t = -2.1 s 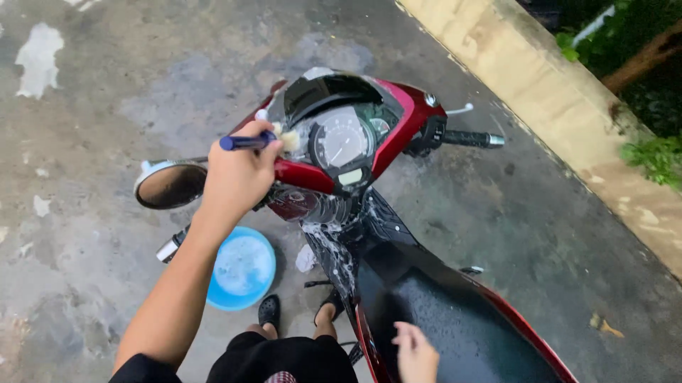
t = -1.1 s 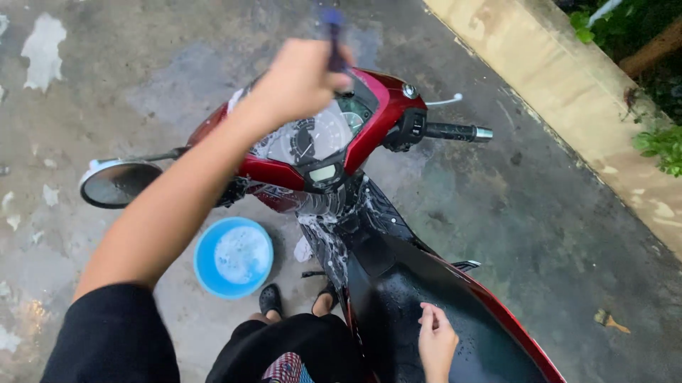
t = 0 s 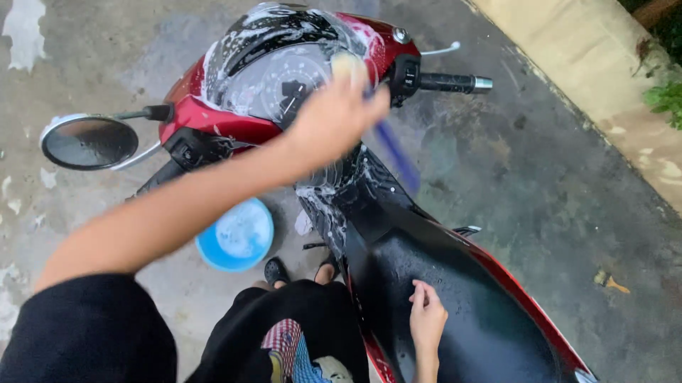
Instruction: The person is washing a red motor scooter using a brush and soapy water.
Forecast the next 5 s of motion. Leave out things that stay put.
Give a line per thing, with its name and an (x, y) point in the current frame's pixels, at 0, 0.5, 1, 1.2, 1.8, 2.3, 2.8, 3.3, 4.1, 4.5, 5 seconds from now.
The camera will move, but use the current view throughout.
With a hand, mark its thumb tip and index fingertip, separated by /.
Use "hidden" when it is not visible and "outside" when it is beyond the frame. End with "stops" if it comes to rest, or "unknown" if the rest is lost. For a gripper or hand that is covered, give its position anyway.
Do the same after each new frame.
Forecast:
blue-handled brush: (375, 119) (304, 259) (271, 261) (272, 260) (243, 197) (223, 188) (222, 224) (244, 231) (205, 233) (234, 261) (232, 266)
left hand: (360, 135)/(379, 119) (298, 262)/(310, 246) (271, 263)/(277, 247) (272, 263)/(278, 247) (254, 192)/(241, 186) (235, 162)/(225, 151) (221, 201)/(208, 180) (252, 210)/(241, 196) (211, 208)/(203, 200) (233, 237)/(227, 231) (230, 246)/(218, 237)
right hand: (419, 289)/(416, 285) (404, 232)/(409, 218) (343, 117)/(359, 82) (315, 142)/(324, 109) (334, 175)/(346, 147) (381, 250)/(393, 231) (398, 298)/(418, 276) (396, 300)/(419, 275) (418, 289)/(431, 275) (397, 269)/(407, 255) (326, 256)/(331, 227)

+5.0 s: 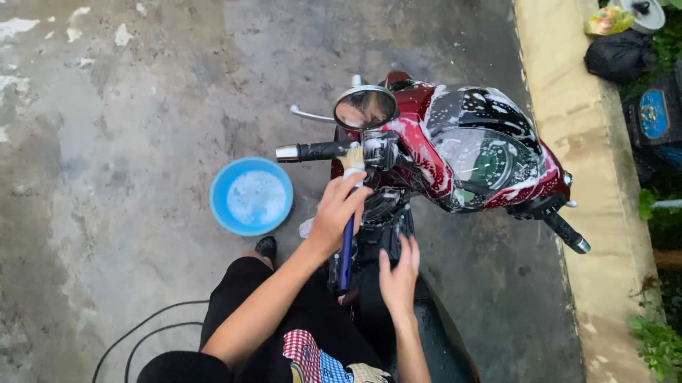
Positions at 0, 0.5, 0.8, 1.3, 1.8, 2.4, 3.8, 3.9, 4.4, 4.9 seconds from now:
blue-handled brush: (350, 213) (319, 196) (328, 189) (383, 205) (391, 216) (540, 204) (551, 218) (557, 234) (619, 182) (615, 153)
left hand: (355, 197)/(360, 186) (332, 184)/(336, 173) (332, 174)/(340, 163) (385, 188)/(395, 178) (412, 202)/(415, 191) (537, 194)/(560, 184) (538, 219)/(573, 218) (544, 229)/(581, 232) (606, 187)/(598, 179) (618, 156)/(605, 149)
right hand: (384, 251)/(402, 233) (396, 172)/(427, 124) (412, 175)/(428, 122) (448, 258)/(451, 238) (472, 326)/(482, 320) (487, 345)/(493, 349) (486, 357)/(494, 361) (488, 356)/(493, 360) (486, 359)/(491, 363) (482, 359)/(489, 363)

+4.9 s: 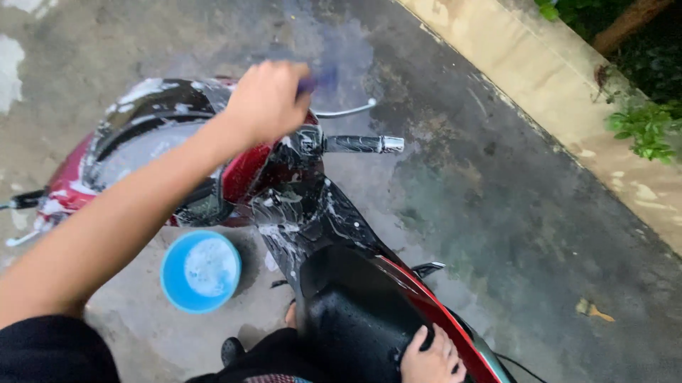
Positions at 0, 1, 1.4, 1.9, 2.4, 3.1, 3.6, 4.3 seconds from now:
blue-handled brush: (298, 85) (317, 212) (319, 212) (297, 177) (312, 156) (318, 154) (259, 197) (223, 257)
left hand: (299, 87)/(290, 88) (322, 203)/(326, 190) (318, 211)/(320, 202) (306, 178)/(306, 171) (321, 169)/(315, 156) (315, 150)/(311, 136) (269, 213)/(262, 200) (228, 246)/(221, 236)
right hand: (423, 328)/(436, 326) (428, 324)/(442, 322) (409, 290)/(423, 279) (333, 143)/(334, 123) (336, 141)/(327, 123) (340, 139)/(336, 130) (331, 149)/(333, 132) (335, 144)/(337, 128)

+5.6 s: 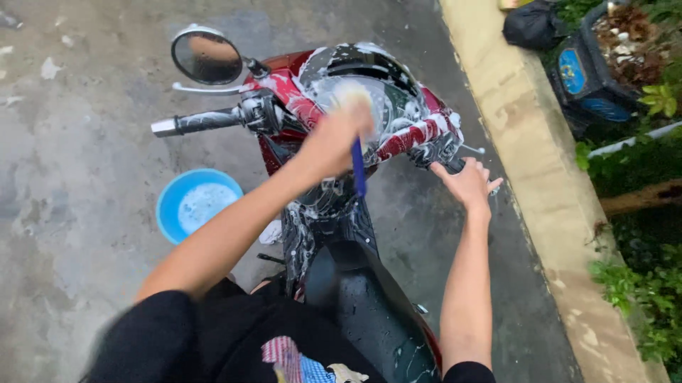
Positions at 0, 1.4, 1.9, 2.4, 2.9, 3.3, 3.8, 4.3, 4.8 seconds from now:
blue-handled brush: (355, 140) (389, 49) (400, 56) (269, 127) (270, 172) (262, 186) (232, 220) (67, 246) outside
red scooter handlebar with dashboard: (357, 106) (357, 106) (357, 106) (357, 106) (357, 106) (357, 106) (357, 106) (357, 106) (315, 109)
left hand: (359, 152)/(369, 141) (374, 73)/(377, 78) (390, 83)/(387, 90) (288, 122)/(293, 120) (279, 169)/(283, 158) (268, 185)/(277, 170) (229, 219)/(237, 205) (72, 228)/(84, 231) outside
right hand: (429, 166)/(464, 157) (431, 170)/(464, 162) (429, 175)/(462, 168) (430, 172)/(463, 164) (436, 176)/(467, 164) (444, 180)/(468, 169) (448, 191)/(474, 179) (215, 206)/(244, 189) (221, 130)/(225, 110)

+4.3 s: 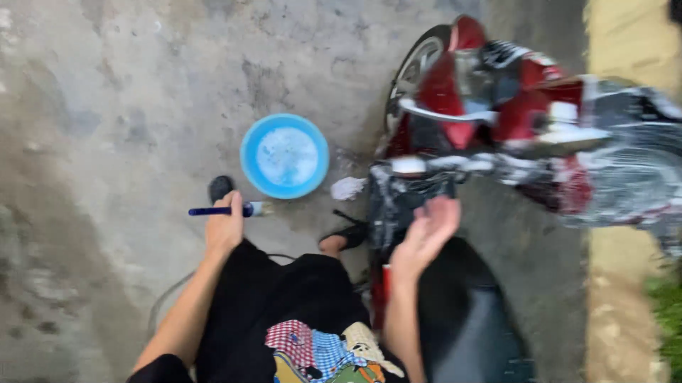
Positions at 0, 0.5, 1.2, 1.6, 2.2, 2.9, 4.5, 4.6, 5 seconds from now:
blue-handled brush: (231, 210) (89, 87) outside (342, 21) (354, 54) (330, 53) (316, 142) (320, 124) (450, 15)
white cloth: (347, 188) (347, 188) (347, 188) (347, 188) (350, 185) (335, 176) (297, 169) stops
red scooter handlebar with dashboard: (623, 160) (534, 126) (441, 145) (390, 166) hidden hidden hidden hidden (568, 103)
left hand: (240, 194)/(240, 194) (93, 71)/(115, 82) outside/(281, 4) (346, 18)/(340, 31) (352, 58)/(353, 63) (334, 43)/(336, 52) (311, 140)/(312, 143) (315, 127)/(317, 130) (437, 35)/(452, 46)
right hand: (428, 218)/(459, 206) (450, 138)/(459, 117) (385, 83)/(403, 86) (352, 135)/(359, 145) (340, 180)/(338, 187) (327, 165)/(329, 171) unknown

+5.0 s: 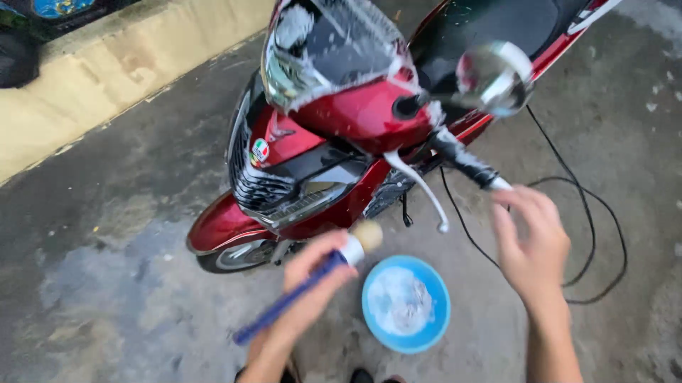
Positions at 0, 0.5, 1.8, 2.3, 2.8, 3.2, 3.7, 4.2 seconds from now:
blue-handled brush: (311, 281) (288, 104) (207, 15) (199, 38) (221, 17) outside (202, 30) (198, 37)
red scooter handlebar with dashboard: (341, 64) (300, 52) (348, 54) (345, 62) (376, 82) (369, 85) (374, 81) (375, 81)
left hand: (351, 271)/(345, 243) (310, 96)/(309, 69) (235, 20)/(234, 1) (221, 18)/outside (236, 5)/outside outside (226, 18)/(229, 6) (212, 22)/(224, 18)
right hand: (499, 211)/(499, 202) (427, 138)/(451, 159) (465, 137)/(476, 165) (467, 136)/(478, 165) (496, 134)/(507, 161) (490, 141)/(497, 157) (499, 142)/(509, 165) (500, 134)/(508, 163)

